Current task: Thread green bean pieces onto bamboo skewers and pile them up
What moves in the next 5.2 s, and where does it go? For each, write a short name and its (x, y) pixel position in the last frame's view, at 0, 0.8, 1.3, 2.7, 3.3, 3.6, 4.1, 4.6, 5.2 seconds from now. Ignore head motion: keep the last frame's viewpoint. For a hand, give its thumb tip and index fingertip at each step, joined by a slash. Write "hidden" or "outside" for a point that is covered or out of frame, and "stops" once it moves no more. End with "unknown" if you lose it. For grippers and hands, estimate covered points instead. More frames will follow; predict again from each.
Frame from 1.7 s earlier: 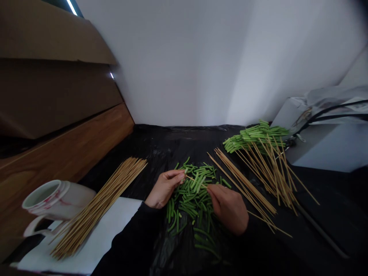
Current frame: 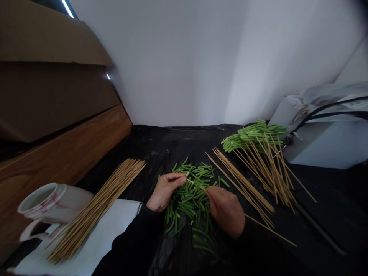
left hand: (188, 179)/(187, 175) (188, 179)/(188, 176) (188, 181)/(189, 177) (183, 172)/(188, 175) (174, 170)/(176, 168) (177, 175)/(177, 174) (178, 174)/(178, 174) (176, 174)/(178, 167) (183, 173)/(184, 168)
right hand: (210, 194)/(208, 201) (206, 193)/(206, 203) (205, 194)/(205, 203) (208, 191)/(206, 198) (210, 188)/(207, 194) stops

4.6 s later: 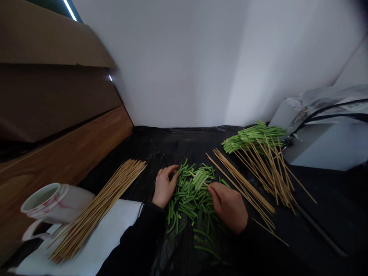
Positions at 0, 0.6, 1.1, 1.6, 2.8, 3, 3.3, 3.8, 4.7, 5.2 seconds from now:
green bean piece: (179, 170) (183, 168) (186, 171) (187, 174) (180, 207) (180, 192) (188, 166) (190, 168) stops
left hand: (177, 174)/(179, 168) (184, 174)/(185, 169) (187, 177)/(188, 171) (187, 177)/(189, 174) (183, 209)/(181, 209) (181, 189)/(180, 190) (189, 167)/(189, 164) (190, 171)/(191, 166) stops

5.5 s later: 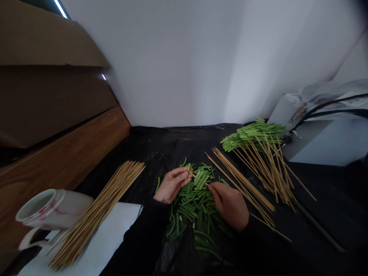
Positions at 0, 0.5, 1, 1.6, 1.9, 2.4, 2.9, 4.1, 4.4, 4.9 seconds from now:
green bean piece: (189, 170) (190, 170) (189, 170) (190, 171) (191, 172) (191, 173) (192, 174) (197, 178) stops
left hand: (189, 174)/(189, 169) (190, 174)/(189, 170) (190, 174)/(189, 169) (190, 175)/(190, 170) (191, 175)/(191, 171) (192, 176)/(192, 172) (193, 176)/(193, 173) (192, 173)/(195, 172) stops
right hand: (212, 189)/(209, 193) (212, 189)/(209, 193) (213, 188)/(209, 192) (213, 189)/(211, 195) (213, 190)/(212, 197) (214, 192)/(213, 199) (214, 191)/(213, 199) (210, 190)/(207, 196) (211, 190)/(209, 197) (212, 190)/(210, 197)

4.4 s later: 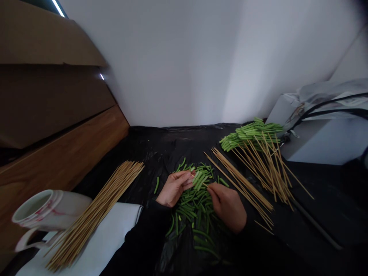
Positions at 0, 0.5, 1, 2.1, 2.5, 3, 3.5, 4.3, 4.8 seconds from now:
left hand: (191, 174)/(193, 173) (192, 175)/(195, 174) (193, 175)/(196, 174) (195, 176)/(196, 177) (195, 176)/(196, 178) (195, 176)/(196, 179) (172, 165)/(172, 164) (188, 175)/(188, 171) (184, 177)/(187, 175)
right hand: (210, 190)/(208, 196) (211, 190)/(209, 197) (211, 190)/(210, 198) (210, 189)/(208, 199) (209, 189)/(209, 198) (209, 189)/(208, 198) (213, 184)/(209, 184) stops

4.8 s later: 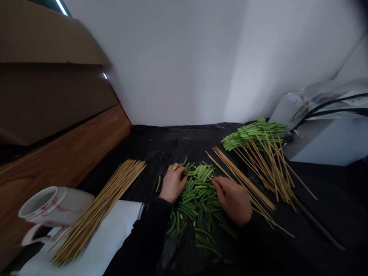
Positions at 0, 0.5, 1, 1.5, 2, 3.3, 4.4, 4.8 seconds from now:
green bean piece: hidden hidden (181, 165) (191, 167) (190, 165) (192, 168) (193, 170) (189, 168)
left hand: (186, 176)/(188, 173) (187, 177)/(191, 172) (180, 166)/(184, 163) (190, 171)/(191, 167) (189, 170)/(189, 168) (191, 172)/(191, 169) (192, 173)/(193, 169) (190, 172)/(188, 169)
right hand: (215, 183)/(212, 183) (215, 183)/(211, 184) (214, 184)/(211, 185) (214, 185)/(210, 186) (214, 185)/(210, 187) (213, 185)/(209, 190) (213, 185)/(211, 192) (213, 185)/(210, 193)

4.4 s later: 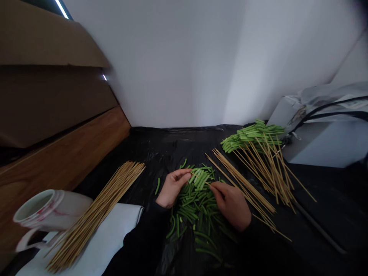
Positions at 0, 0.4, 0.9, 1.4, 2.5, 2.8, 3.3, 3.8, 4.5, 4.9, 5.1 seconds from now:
right hand: (213, 187)/(211, 195) (213, 188)/(211, 195) (213, 188)/(209, 192) (212, 188)/(208, 191) (211, 189)/(208, 194) (212, 189)/(208, 192) (212, 189)/(207, 192) (212, 190)/(207, 193) (211, 189)/(206, 192) (211, 189)/(205, 191) (211, 189)/(206, 188)

